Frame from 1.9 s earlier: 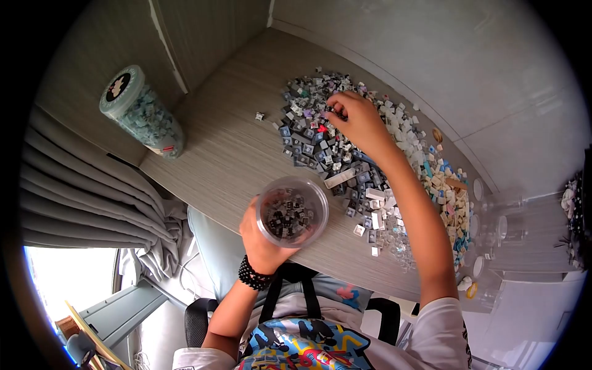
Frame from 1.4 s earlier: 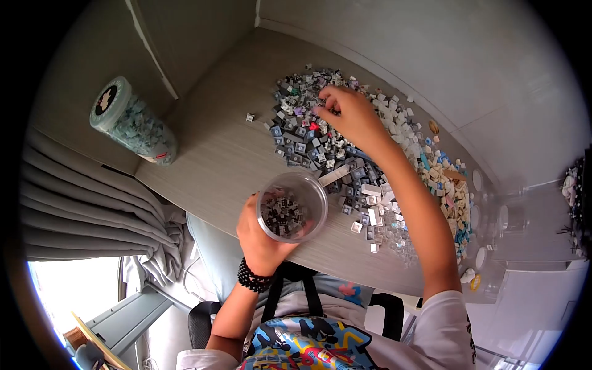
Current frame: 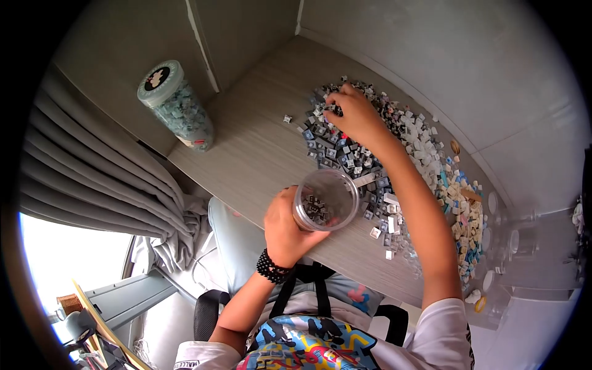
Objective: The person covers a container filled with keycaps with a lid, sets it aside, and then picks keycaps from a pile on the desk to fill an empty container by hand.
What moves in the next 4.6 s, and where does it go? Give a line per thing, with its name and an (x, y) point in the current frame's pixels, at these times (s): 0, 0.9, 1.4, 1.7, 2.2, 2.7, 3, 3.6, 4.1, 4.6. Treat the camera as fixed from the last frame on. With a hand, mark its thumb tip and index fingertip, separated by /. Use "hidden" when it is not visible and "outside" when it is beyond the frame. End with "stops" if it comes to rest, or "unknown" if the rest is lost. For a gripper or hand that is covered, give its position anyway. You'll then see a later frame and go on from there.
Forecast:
clear plastic jar: (323, 202) (326, 203) (330, 203) (331, 203) (332, 206) (334, 208) (333, 208) (332, 212) (332, 217) (328, 219)
black and white keyboard switch: hidden hidden hidden (325, 107) (340, 187) hidden hidden hidden hidden hidden
black and white keyboard switch: hidden hidden hidden hidden hidden hidden (323, 111) (341, 191) hidden hidden
black and white keyboard switch: hidden hidden hidden hidden hidden hidden hidden hidden (342, 118) (322, 211)
right hand: (326, 109)/(330, 101) (331, 123)/(336, 113) (334, 110)/(335, 101) (320, 112)/(326, 105) (349, 197)/(346, 175) (327, 115)/(332, 106) (324, 118)/(326, 108) (346, 202)/(344, 176) (342, 124)/(346, 116) (332, 217)/(315, 183)

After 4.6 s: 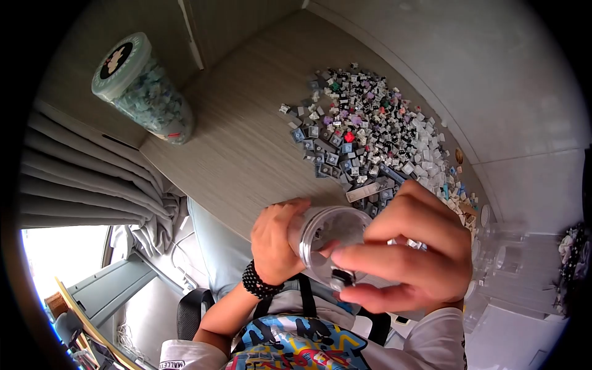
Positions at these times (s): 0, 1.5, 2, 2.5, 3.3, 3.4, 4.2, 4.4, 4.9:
clear plastic jar: (327, 240) (328, 237) (314, 241) (302, 251) (322, 243) (322, 241) (333, 241) (333, 242) (322, 243)
black and white keyboard switch: hidden hidden hidden (365, 134) (385, 264) (372, 270) hidden hidden hidden
black and white keyboard switch: hidden hidden hidden hidden hidden hidden (347, 121) (371, 157) hidden
right hand: (350, 278)/(338, 248) (357, 274)/(373, 236) (380, 126)/(383, 121) (363, 141)/(368, 131) (381, 268)/(390, 239) (373, 277)/(379, 244) (353, 128)/(348, 117) (373, 173)/(376, 149) (408, 142)/(411, 130)

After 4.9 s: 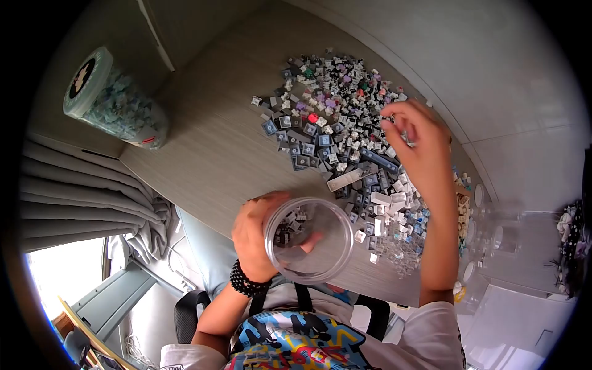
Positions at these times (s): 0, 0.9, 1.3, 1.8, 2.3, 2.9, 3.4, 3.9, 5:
clear plastic jar: (304, 237) (305, 236) (306, 234) (304, 232) (303, 232) (300, 227) (296, 226) (282, 228) (393, 258)
black and white keyboard switch: hidden hidden hidden (361, 130) (372, 154) hidden hidden hidden hidden
black and white keyboard switch: hidden hidden hidden hidden hidden hidden (339, 143) (344, 252) hidden
left hand: (315, 234)/(278, 198) (313, 235)/(274, 199) (314, 233)/(276, 200) (314, 230)/(278, 201) (313, 230)/(278, 201) (305, 232)/(267, 194) (303, 229)/(268, 194) (300, 233)/(266, 196) (337, 169)/(354, 149)
right hand: (387, 123)/(389, 111) (359, 169)/(364, 144) (385, 113)/(390, 99) (360, 136)/(366, 130) (376, 154)/(381, 148) (352, 145)/(361, 141) (340, 151)/(344, 142) (355, 226)/(364, 199) (341, 271)/(386, 228)

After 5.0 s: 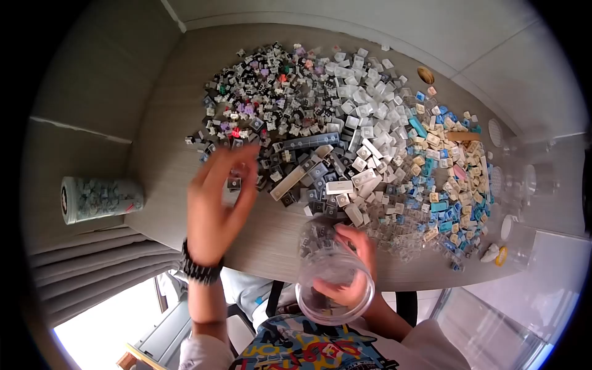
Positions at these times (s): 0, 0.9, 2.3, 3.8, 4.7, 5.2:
black and white keyboard switch: hidden hidden hidden (354, 175) (325, 317) hidden
left hand: (251, 183)/(258, 155) (294, 152)/(280, 131) (324, 169)/(329, 154) (342, 179)/(352, 169) (307, 323)/(322, 318) (317, 97)/(317, 86)
right hand: (309, 276)/(342, 223) (415, 269)/(419, 264) (414, 265)/(419, 259) stops

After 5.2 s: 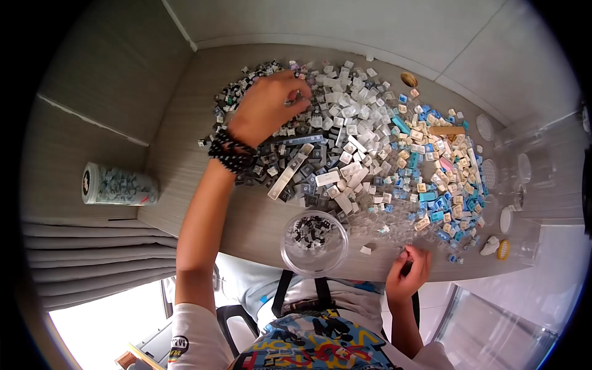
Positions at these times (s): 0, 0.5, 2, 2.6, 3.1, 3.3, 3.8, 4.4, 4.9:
black and white keyboard switch: hidden hidden hidden hidden hidden hidden (319, 109) (291, 224) hidden
left hand: (306, 102)/(305, 93) (316, 123)/(309, 102) (315, 122)/(308, 107) (323, 284)/(313, 237) (304, 91)/(303, 75) (321, 111)/(323, 94) (317, 114)/(318, 98) (296, 231)/(293, 197) (299, 262)/(290, 238)

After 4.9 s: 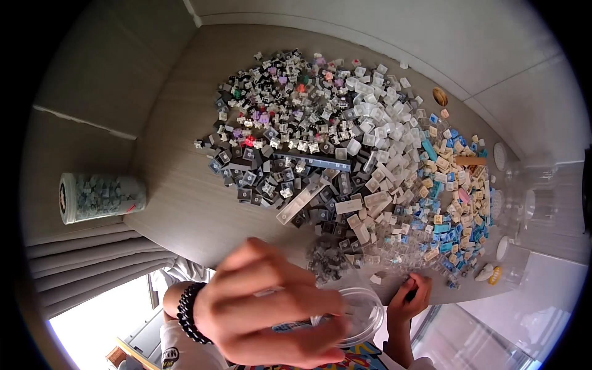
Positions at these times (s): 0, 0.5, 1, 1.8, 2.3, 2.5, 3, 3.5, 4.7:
left hand: (344, 343)/(338, 325) (352, 138)/(359, 127) (354, 120)/(363, 111) (351, 130)/(355, 117) (323, 146)/(334, 125) (325, 149)/(338, 127) (333, 137)/(337, 125) (336, 135)/(338, 126) (333, 136)/(344, 130)

